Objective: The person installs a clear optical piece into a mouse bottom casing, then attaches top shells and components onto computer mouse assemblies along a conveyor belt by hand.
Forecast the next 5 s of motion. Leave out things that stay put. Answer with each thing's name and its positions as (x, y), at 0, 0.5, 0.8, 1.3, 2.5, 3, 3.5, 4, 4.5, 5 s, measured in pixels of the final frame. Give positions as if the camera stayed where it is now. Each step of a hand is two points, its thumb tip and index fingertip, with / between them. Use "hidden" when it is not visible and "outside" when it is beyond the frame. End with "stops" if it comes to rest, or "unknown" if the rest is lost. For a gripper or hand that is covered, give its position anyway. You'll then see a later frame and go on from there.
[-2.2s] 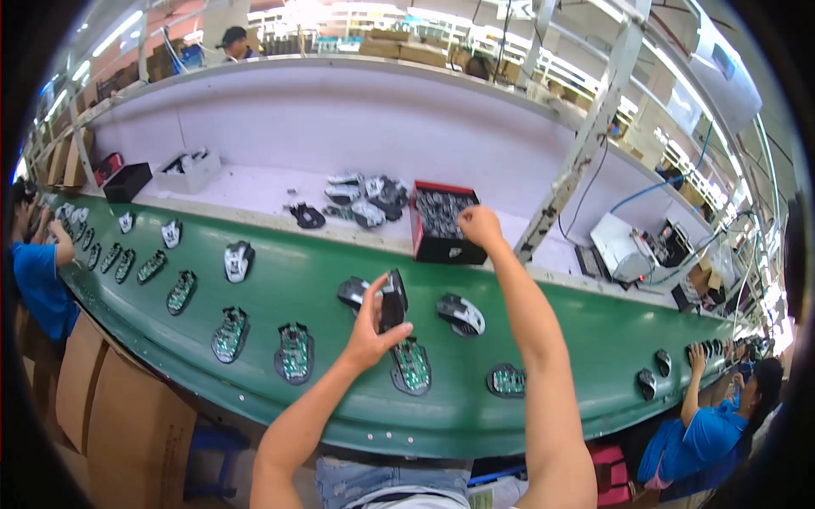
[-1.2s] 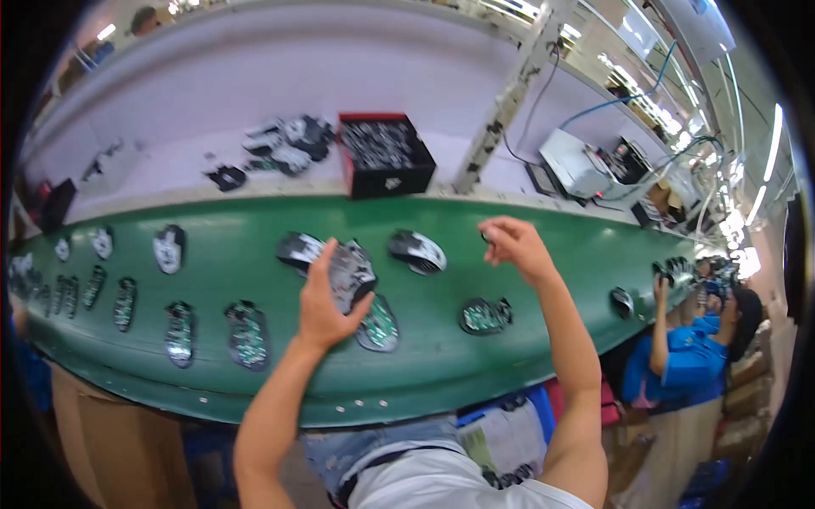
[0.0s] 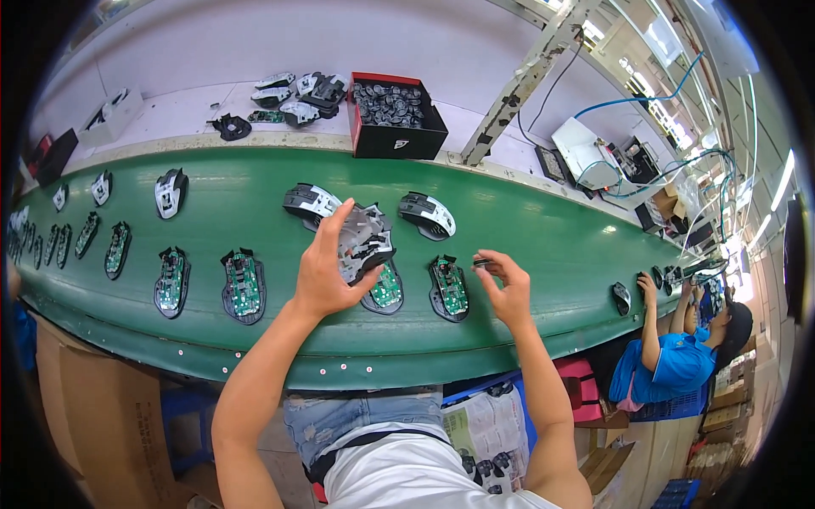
black and white mouse top shell: (364, 241) (340, 237) (329, 238) (318, 234) (306, 231) (301, 229) (338, 258) (443, 261) (429, 277) (425, 267)
small scroll wheel with clear hub: (480, 262) (472, 270) (472, 268) (483, 280) (453, 266) (450, 268) (449, 268) (448, 267) hidden hidden
left hand: (377, 266)/(350, 199) (375, 267)/(348, 199) (375, 269)/(348, 203) (372, 270)/(346, 201) (362, 274)/(338, 205) (361, 275)/(336, 206) (389, 310)/(361, 225) (398, 325)/(397, 267) (390, 325)/(399, 280) (385, 321)/(395, 282)
right hand: (477, 273)/(475, 258) (471, 276)/(473, 267) (476, 274)/(476, 257) (485, 288)/(479, 273) (459, 273)/(455, 256) (464, 276)/(452, 260) (400, 307)/(421, 236) (476, 279)/(491, 248) (461, 296)/(479, 270) (459, 271)/(470, 255)

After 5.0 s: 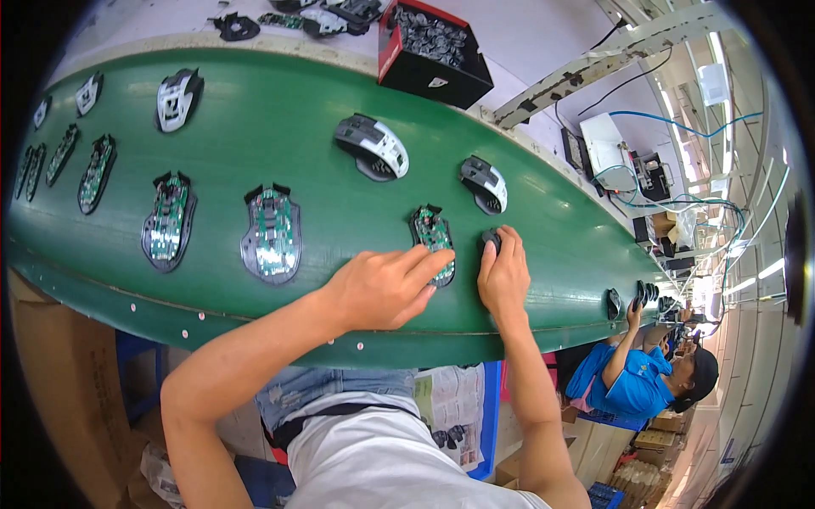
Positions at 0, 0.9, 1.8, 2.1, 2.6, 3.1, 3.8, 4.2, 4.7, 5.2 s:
black and white mouse top shell: (493, 247) (534, 288) stops
black and white mouse top shell: (484, 183) (484, 183) (484, 183) (484, 183) (484, 183) (484, 183) (484, 183) (484, 183) (504, 189) (457, 244)
small scroll wheel with clear hub: hidden hidden hidden hidden (400, 228) (467, 241) (459, 232) (455, 228) (456, 231) hidden
left hand: (422, 288)/(445, 251) (304, 170)/(305, 157) (261, 135)/(266, 121) (279, 143)/(283, 126) (344, 187)/(364, 204) (360, 209)/(368, 220) (355, 213)/(362, 218) (351, 215)/(357, 221) (342, 210)/(348, 216) (335, 210)/(342, 214)
right hand: (488, 241)/(500, 228) (446, 84)/(445, 75) (430, 43)/(431, 36) (443, 35)/(440, 26) (391, 226)/(393, 188) (454, 245)/(456, 214) (454, 238)/(458, 216) (456, 238)/(454, 218) (488, 198)/(502, 159) (447, 244)/(476, 212)

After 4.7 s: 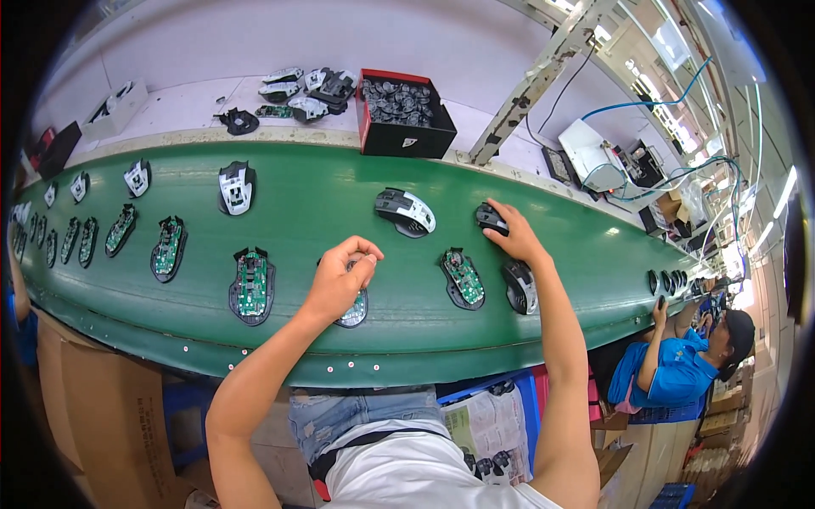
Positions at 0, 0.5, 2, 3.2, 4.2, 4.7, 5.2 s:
black and white mouse top shell: (493, 220) (458, 268) (481, 282) stops
small scroll wheel with clear hub: hidden hidden hidden (332, 279) (348, 267) (351, 264) (341, 259)
left hand: (372, 257)/(377, 261) (367, 258)/(372, 260) (359, 256)/(363, 255) (328, 267)/(372, 227) (326, 246)/(326, 230) (328, 249)/(330, 236) (322, 255)/(326, 250)
right hand: (486, 230)/(490, 196) (456, 272)/(474, 243) (479, 244)/(481, 219) (341, 288)/(332, 258) (360, 276)/(355, 254) (362, 275)/(354, 253) (407, 219)/(407, 186)

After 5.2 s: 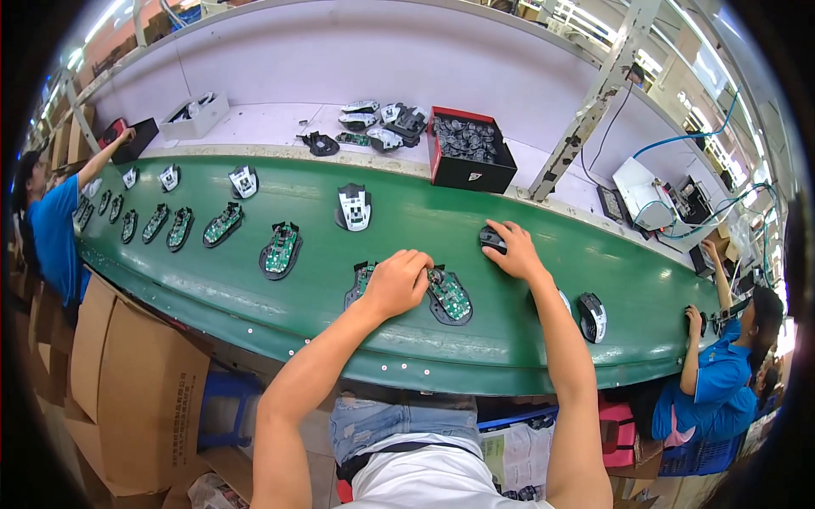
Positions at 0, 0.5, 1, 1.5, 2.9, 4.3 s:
black and white mouse top shell: (497, 241) (440, 284) (439, 291) (470, 285) stops
left hand: (421, 270)/(424, 266) (398, 248)/(401, 243) (404, 253)/(403, 248) (412, 250)/(413, 247) (370, 223)/(359, 196) (372, 228)/(368, 198)
right hand: (487, 248)/(489, 219) (432, 294)/(445, 260) (441, 274)/(443, 253) (446, 282)/(439, 262) (437, 147)/(447, 142) (398, 243)/(389, 228)

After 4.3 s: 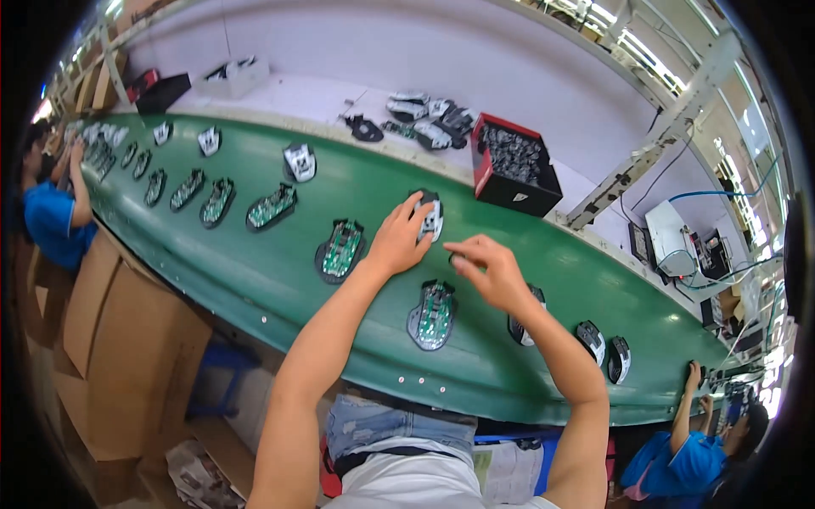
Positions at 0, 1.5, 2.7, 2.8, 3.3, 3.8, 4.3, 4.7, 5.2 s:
small scroll wheel with clear hub: (455, 258) (446, 293) (429, 292) (429, 293) (432, 294) (431, 292) (432, 294) (433, 296) (437, 300)
left hand: (428, 236)/(430, 205) (430, 245)/(437, 210) (430, 248)/(439, 213) (430, 248)/(438, 212) (431, 250)/(438, 214) (428, 255)/(436, 218) (425, 305)/(426, 282) (426, 304)/(424, 288) (427, 292)/(432, 279)
right hand: (459, 260)/(452, 243) (455, 305)/(457, 283) (442, 304)/(444, 283) (442, 304)/(441, 286) (446, 305)/(445, 291) (448, 299)/(441, 281) (445, 307)/(449, 292) (444, 305)/(448, 292) (466, 250)/(466, 231)

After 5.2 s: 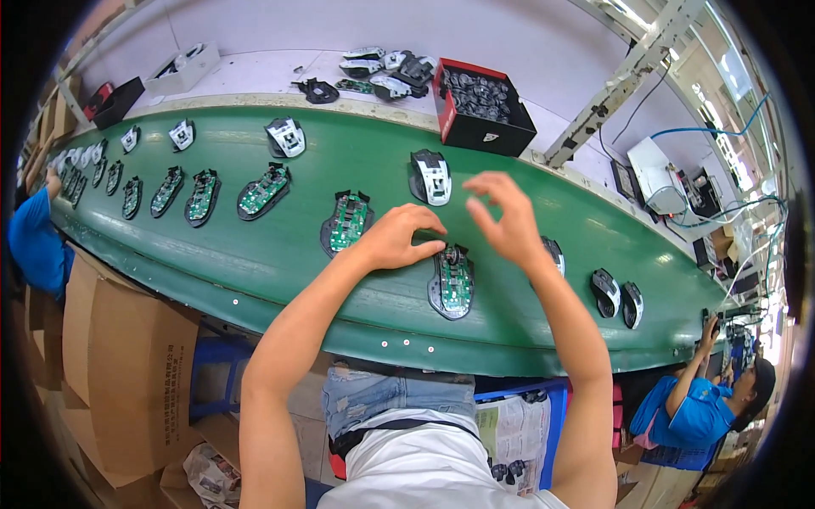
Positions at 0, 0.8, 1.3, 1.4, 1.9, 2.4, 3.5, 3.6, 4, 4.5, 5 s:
black and white mouse top shell: (430, 177) (455, 144) (465, 197) (475, 246) (464, 275) (469, 294) (474, 305) (473, 303) (472, 298) (476, 305) (492, 302)
mouse base with green circuit board: (451, 281) (451, 281) (451, 281) (451, 281) (451, 281) (451, 281) (451, 281) (451, 281) (451, 281) (451, 281) (477, 313)
left hand: (437, 251)/(439, 237) (376, 174)/(381, 168) (369, 176)/(374, 170) (375, 178)/(380, 172) (381, 187)/(385, 180) (384, 181)/(386, 175) (394, 191)/(396, 187) (394, 188)/(393, 185) (399, 193)/(401, 190) (415, 205)/(417, 202) (434, 237)/(439, 223)
right hand: (472, 203)/(469, 183) (482, 136)/(469, 129) (468, 206)/(464, 156) (465, 251)/(474, 205) (458, 277)/(477, 246) (459, 276)/(479, 247) (465, 247)/(465, 225) (466, 249)/(463, 224) (469, 253)/(468, 232) (479, 279)/(470, 265) (513, 275)/(505, 261)

